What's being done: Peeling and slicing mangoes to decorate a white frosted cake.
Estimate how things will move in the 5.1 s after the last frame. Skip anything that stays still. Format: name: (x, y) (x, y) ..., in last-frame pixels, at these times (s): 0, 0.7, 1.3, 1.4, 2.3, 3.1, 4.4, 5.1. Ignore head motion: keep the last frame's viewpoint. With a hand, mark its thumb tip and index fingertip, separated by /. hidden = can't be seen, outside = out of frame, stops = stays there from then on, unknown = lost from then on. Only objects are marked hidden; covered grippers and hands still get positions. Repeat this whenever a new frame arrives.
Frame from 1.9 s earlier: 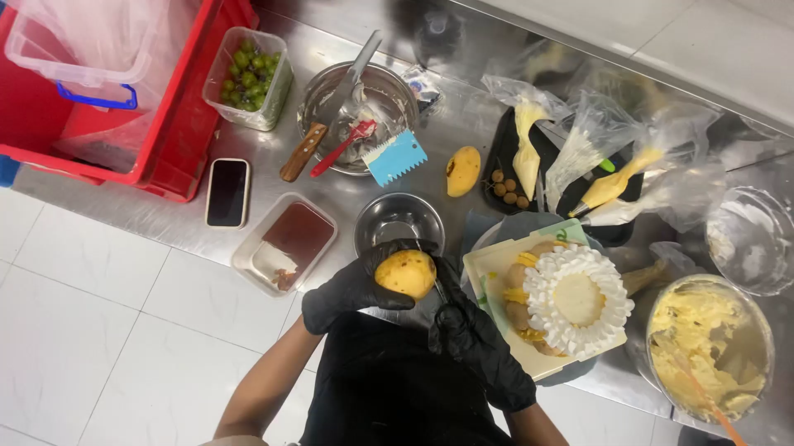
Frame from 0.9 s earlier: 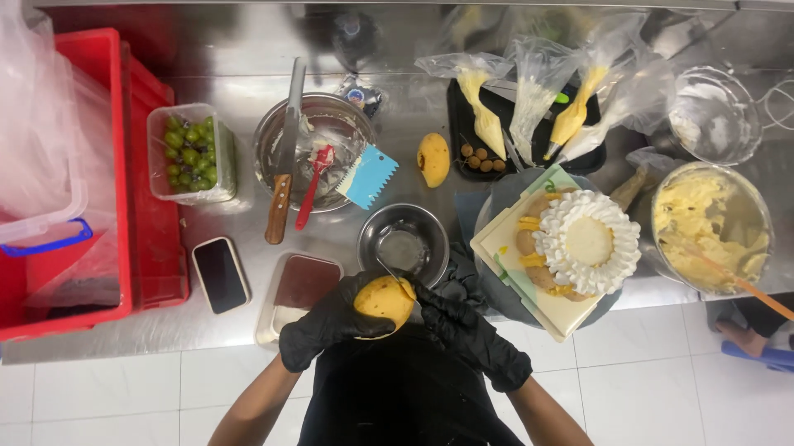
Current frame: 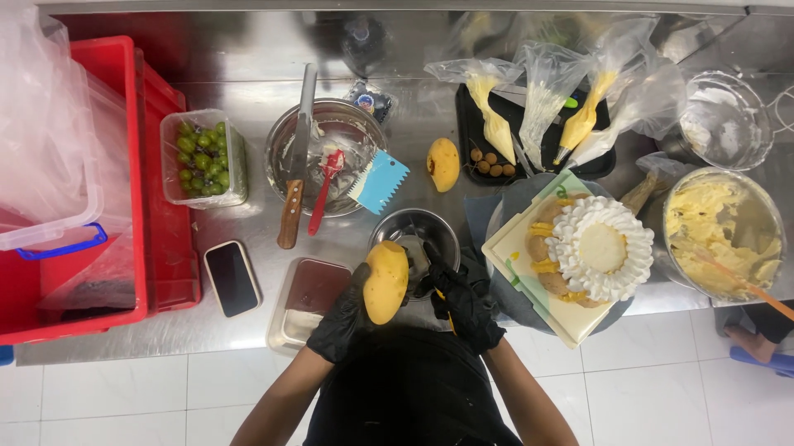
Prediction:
large yellow mango: (386, 282) (417, 312) (401, 260) (402, 262) (395, 286) (394, 317) (386, 332) (389, 258)
small yellow-handled knife: (434, 282) (438, 250) (409, 298) (405, 297) (407, 300) (407, 289) (424, 256) (402, 298)
left hand: (392, 309)/(404, 258) (410, 261)/(433, 268) (411, 280)/(396, 232) (389, 245)/(401, 232) (384, 254)/(410, 260) (385, 291)/(399, 287) (390, 300)/(405, 300) (362, 235)/(388, 230)
right hand: (435, 271)/(426, 254) (440, 280)/(437, 261) (428, 318)/(436, 279) (425, 318)/(434, 275) (434, 324)/(434, 286) (441, 313)/(432, 283) (445, 273)/(431, 286) (426, 320)/(429, 299)

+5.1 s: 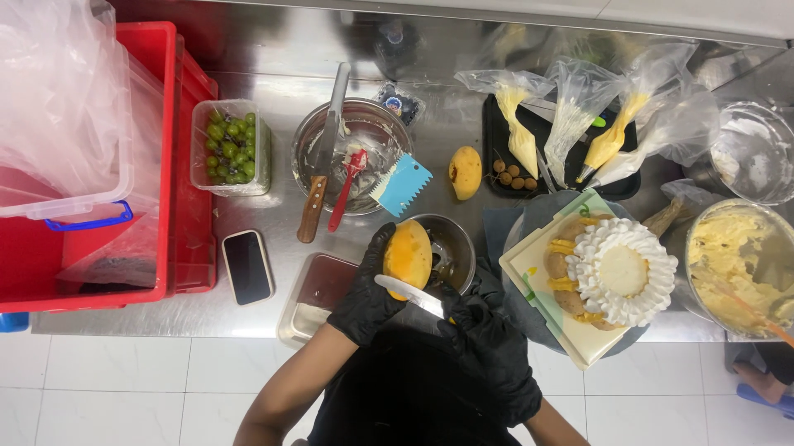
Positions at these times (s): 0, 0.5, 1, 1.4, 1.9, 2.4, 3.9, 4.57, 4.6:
large yellow mango: (408, 258) (415, 272) (408, 286) (418, 308) (413, 317) (416, 306) (425, 274) (419, 297) (415, 297)
small yellow-handled knife: (421, 299) (417, 296) (423, 295) (422, 284) (426, 273) (446, 239) (412, 300) stops
left hand: (384, 233)/(410, 230) (396, 239)/(420, 238) (405, 253)/(427, 253) (411, 273)/(430, 273) (419, 289)/(433, 287) (414, 270)/(429, 268) (404, 232)/(426, 234) (385, 244)/(404, 244) (385, 243)/(403, 243)
right hand: (443, 323)/(448, 301) (444, 323)/(444, 284) (453, 323)/(455, 295) (459, 319)/(459, 297) (460, 310)/(449, 278) (461, 274)/(446, 265) (447, 328)/(450, 295) (455, 328)/(457, 295) (456, 329)/(459, 297)

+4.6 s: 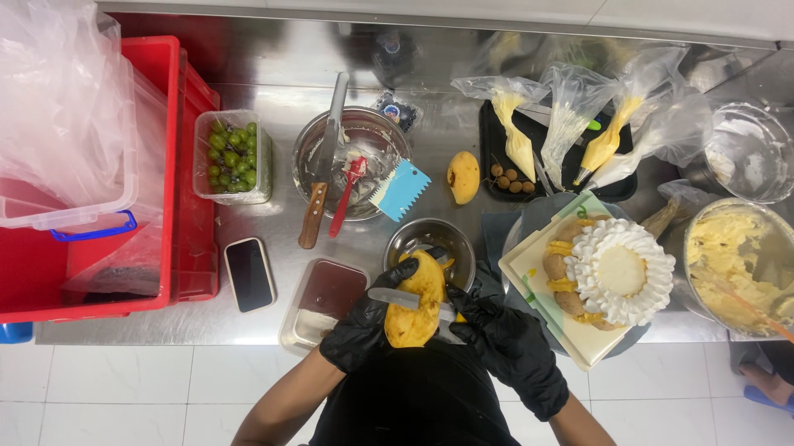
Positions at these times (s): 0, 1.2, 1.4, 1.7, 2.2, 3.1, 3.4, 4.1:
large yellow mango: (414, 301) (403, 285) (393, 275) (406, 268) (414, 280) (414, 302) (414, 307) (421, 321)
small yellow-handled knife: (416, 302) (435, 301) (431, 276) (414, 311) (401, 307) (413, 293) (417, 288) (424, 271)
left hand: (384, 248)/(402, 248) (394, 252)/(413, 254) (381, 242)/(401, 242) (394, 235)/(416, 235) (406, 251)/(422, 248) (406, 260)/(424, 257) (414, 269)/(432, 265) (424, 275)/(440, 274)
right hand: (455, 331)/(458, 299) (442, 293)/(432, 306) (446, 312)/(444, 281) (446, 334)/(443, 297) (438, 331)/(435, 302) (454, 326)/(454, 305) (453, 317)/(453, 296) (457, 305)/(454, 277)

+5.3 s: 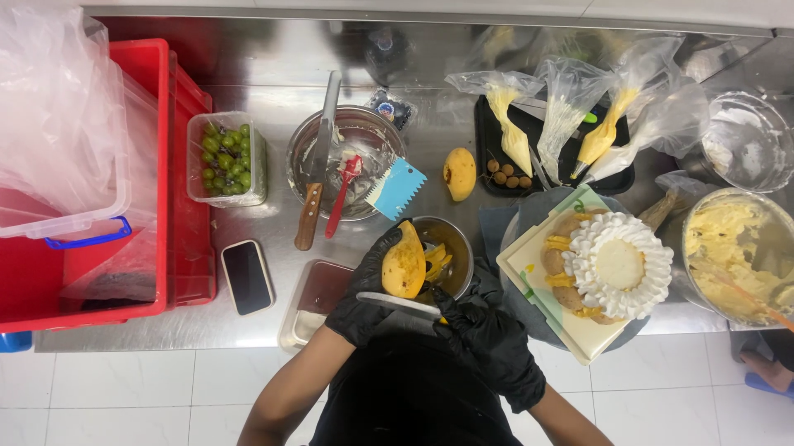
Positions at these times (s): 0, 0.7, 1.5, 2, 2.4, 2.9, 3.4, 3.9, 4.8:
large yellow mango: (403, 264) (411, 274) (438, 302) (428, 306) (420, 284) (423, 260) (413, 249) (425, 262) (433, 281)
small yellow-handled knife: (409, 306) (404, 296) (425, 280) (422, 254) (450, 265) (449, 256) (422, 310) (423, 315) (414, 293)
left hand: (395, 237)/(409, 227) (405, 252)/(415, 243) (412, 259)/(429, 250) (412, 268)/(429, 262) (419, 266)/(427, 245) (414, 245)/(428, 246) (394, 228)/(423, 225) (401, 228)/(432, 226) (389, 234)/(412, 235)
right hand: (440, 325)/(437, 293) (443, 325)/(441, 296) (456, 310)/(455, 283) (453, 288)/(451, 273) (457, 278)/(444, 287) (454, 287)/(459, 269) (445, 337)/(449, 299) (451, 342)/(454, 303) (449, 323)/(457, 294)

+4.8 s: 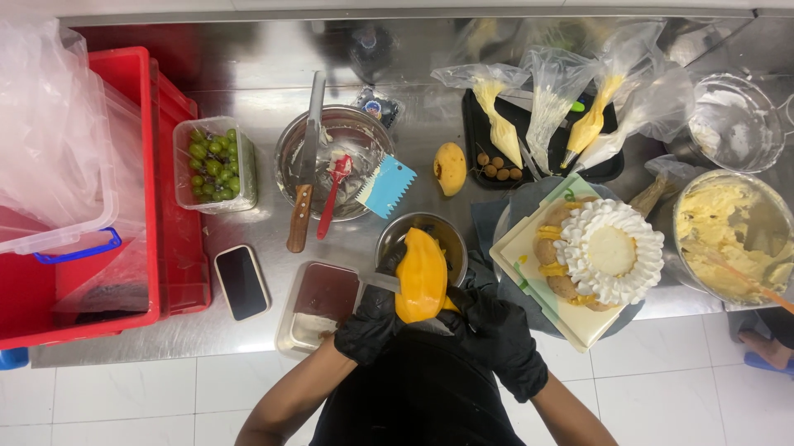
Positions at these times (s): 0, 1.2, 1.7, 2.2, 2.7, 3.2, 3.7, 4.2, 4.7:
large yellow mango: (421, 276) (421, 300) (426, 325) (394, 299) (384, 314) (364, 290) stops
small yellow-handled knife: (407, 290) (420, 267) (465, 256) (428, 233) (444, 236) (434, 245) (439, 292) (431, 275) (422, 258)
peeled mango cheek: hidden hidden hidden (438, 275) (434, 266) (422, 284) (407, 245) (426, 264) (426, 272)
left hand: (381, 232)/(404, 232) (417, 285)/(444, 282) (421, 316)/(444, 305) (388, 288)/(405, 265) (386, 307)/(387, 295) (385, 278)/(406, 263) (373, 211)/(404, 200) (407, 229)/(418, 230) (404, 240)/(418, 237)
right hand: (443, 319)/(449, 289) (461, 301)/(460, 268) (483, 297)/(483, 277) (456, 266)/(439, 255) (454, 269)/(440, 262) (435, 296)/(432, 272) (452, 321)/(448, 295) (453, 309)/(450, 287) (443, 301)/(443, 287)

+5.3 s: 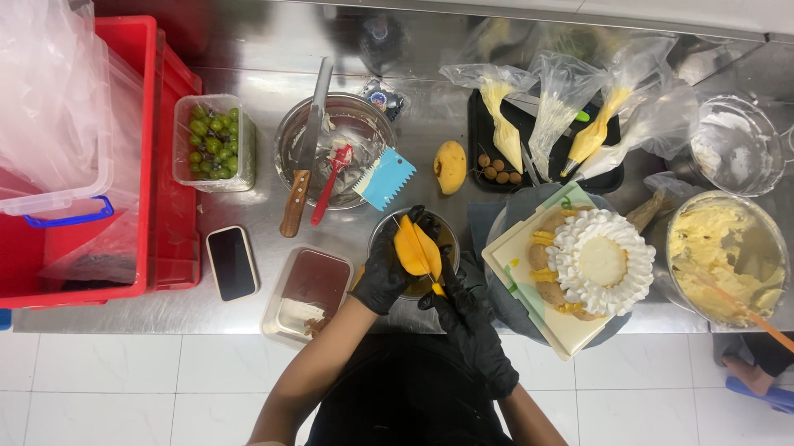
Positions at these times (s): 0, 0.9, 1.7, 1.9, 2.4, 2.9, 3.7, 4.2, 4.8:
small yellow-handled knife: (426, 259) (413, 263) (414, 259) (406, 265) (451, 234) (476, 238) (489, 256) (639, 279) (603, 247)
peeled mango cheek: (417, 249) (419, 259) (411, 249) (411, 250) (421, 265) (408, 257) (424, 252) stops
long mango strip: hidden hidden hidden hidden hidden (457, 263) (464, 277) (620, 281) (612, 286)
left hand: (425, 256)/(419, 220) (392, 226)/(413, 225) (381, 226)/(403, 219) (392, 228)/(411, 220) (425, 258)/(430, 247) (422, 244)/(423, 233) (464, 278)/(476, 271) (626, 269)/(634, 274) (622, 269)/(630, 280)
right hand: (443, 303)/(442, 271) (447, 307)/(434, 297) (422, 286)/(427, 278) (423, 306)/(425, 274) (436, 270)/(442, 263) (457, 272)/(459, 265) (479, 298)/(480, 280) (665, 325)/(667, 277) (649, 277)/(633, 246)

